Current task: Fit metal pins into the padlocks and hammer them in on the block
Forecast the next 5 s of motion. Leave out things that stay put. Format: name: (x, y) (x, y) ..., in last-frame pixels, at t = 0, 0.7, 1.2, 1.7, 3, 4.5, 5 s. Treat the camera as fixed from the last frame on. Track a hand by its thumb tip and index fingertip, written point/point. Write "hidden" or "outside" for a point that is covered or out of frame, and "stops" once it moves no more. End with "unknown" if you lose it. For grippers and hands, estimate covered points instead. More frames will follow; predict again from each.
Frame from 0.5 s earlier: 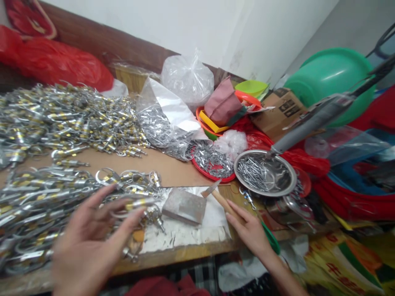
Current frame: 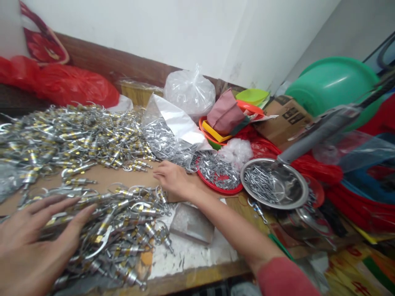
silver padlock with brass band: hidden (180, 172) (194, 226) (198, 236) (194, 238) (194, 241) (194, 241)
right hand: (157, 177)/(156, 174) (186, 182)/(186, 182) (223, 182)/(220, 179) (220, 177)/(220, 177) (204, 237)/(206, 229) (226, 184)/(220, 177) (218, 183)/(215, 180)

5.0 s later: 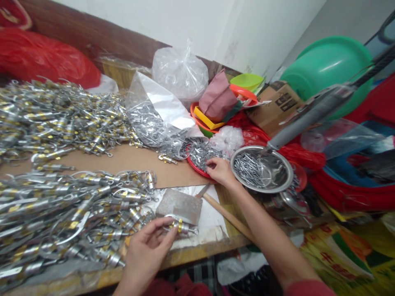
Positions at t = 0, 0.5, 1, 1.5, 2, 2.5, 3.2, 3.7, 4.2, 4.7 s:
wooden-handled hammer: (228, 215) (228, 215) (228, 215) (228, 215) (228, 215) (228, 215) (231, 219) (230, 240) (230, 228) (225, 210)
left hand: (176, 227)/(172, 221) (175, 228)/(159, 217) (174, 229)/(159, 216) (175, 228)/(159, 215) (174, 229)/(159, 216) (174, 229)/(159, 217) (175, 228)/(159, 217) (176, 228)/(158, 216) (176, 227)/(160, 213) (176, 230)/(174, 228)
right hand: (207, 169)/(204, 166) (180, 220)/(171, 224) (181, 226)/(172, 224) (191, 221)/(178, 219) (178, 215)/(176, 215) (175, 217)/(174, 219) (219, 212)/(217, 201) (215, 230)/(197, 213) (218, 229)/(206, 211) (210, 186)/(205, 183)

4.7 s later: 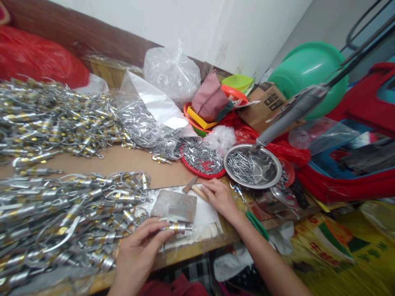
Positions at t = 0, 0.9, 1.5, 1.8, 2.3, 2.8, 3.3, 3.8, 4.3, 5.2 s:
left hand: (170, 229)/(169, 227) (174, 222)/(168, 203) (171, 228)/(175, 221) (171, 223)/(173, 222) (172, 228)/(164, 206) (175, 224)/(158, 203) (175, 224)/(155, 202) (175, 224)/(155, 201) (174, 225)/(155, 201) (175, 226)/(157, 217)
right hand: (204, 185)/(200, 182) (188, 198)/(184, 200) (182, 230)/(184, 213) (190, 239)/(176, 237) (180, 231)/(174, 225) (203, 168)/(201, 154) (188, 210)/(180, 212) (172, 215)/(167, 217) (168, 217)/(163, 219) (219, 215)/(210, 201)

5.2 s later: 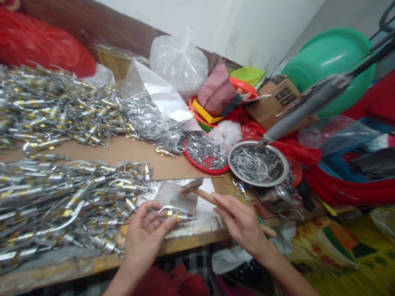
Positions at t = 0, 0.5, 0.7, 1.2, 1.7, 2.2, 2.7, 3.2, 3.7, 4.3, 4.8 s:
wooden-handled hammer: (223, 207) (221, 214) (219, 217) (220, 217) (222, 199) stops
silver padlock with brass band: (175, 215) (175, 215) (175, 215) (175, 215) (171, 207) (173, 207) (176, 208) (168, 200) (170, 202) (174, 209) (171, 210)
left hand: (176, 217)/(159, 207) (177, 218)/(159, 207) (177, 218)/(159, 208) (176, 216)/(158, 205) (170, 207)/(158, 194) (172, 209)/(171, 205) (171, 209)/(174, 207) (168, 206)/(173, 199) (168, 204)/(175, 208) (170, 209)/(173, 211) (174, 217)/(167, 199)
right hand: (220, 209)/(212, 195) (222, 222)/(208, 208) (220, 224)/(203, 211) (217, 217)/(206, 203) (210, 167)/(205, 166) (203, 158)/(203, 157) (204, 161)/(201, 155) (172, 199)/(169, 203) (175, 197)/(171, 205) (190, 221)/(177, 218) (181, 220)/(176, 212)

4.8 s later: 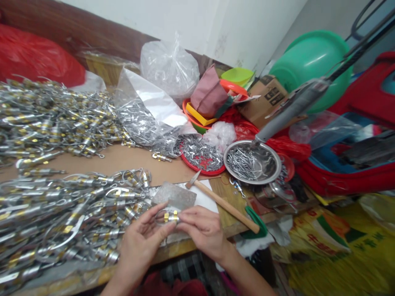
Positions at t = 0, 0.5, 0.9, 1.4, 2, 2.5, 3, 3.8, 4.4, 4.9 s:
wooden-handled hammer: (222, 202) (222, 202) (222, 202) (222, 202) (222, 202) (222, 202) (218, 201) (211, 218) (216, 205) (216, 205)
silver padlock with brass band: (171, 216) (169, 213) (169, 210) (168, 211) (168, 211) (166, 210) (169, 212) (169, 212) (51, 206) hidden
left hand: (174, 223)/(167, 205) (171, 215)/(157, 202) (172, 213)/(155, 205) (171, 214)/(154, 207) (170, 216)/(153, 207) (169, 215)/(153, 205) (169, 216)/(153, 207) (171, 216)/(154, 208) (62, 208)/(60, 199) (118, 206)/(111, 185)
right hand: (181, 226)/(176, 218) (195, 215)/(182, 198) (205, 169)/(200, 165) (202, 161)/(197, 158) (177, 200)/(174, 204) (172, 216)/(169, 218) (211, 194)/(209, 183) (212, 218)/(200, 204) (184, 170)/(180, 166) (167, 168)/(159, 155)

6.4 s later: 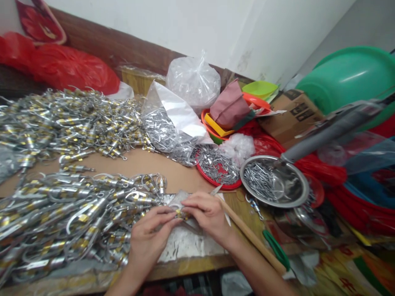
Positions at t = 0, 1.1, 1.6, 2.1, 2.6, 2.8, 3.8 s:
silver padlock with brass band: (179, 214) (182, 223) (186, 230) (185, 225) (183, 223) stops
left hand: (178, 218)/(181, 216) (180, 226)/(181, 229) (185, 230)/(182, 217) (185, 227)/(183, 214) (183, 224)/(167, 214) stops
right hand: (188, 203)/(183, 203) (193, 237)/(184, 236) (187, 237)/(185, 230) (218, 165)/(217, 165) (214, 168)/(215, 164) (218, 168)/(215, 162) (187, 216)/(173, 203)

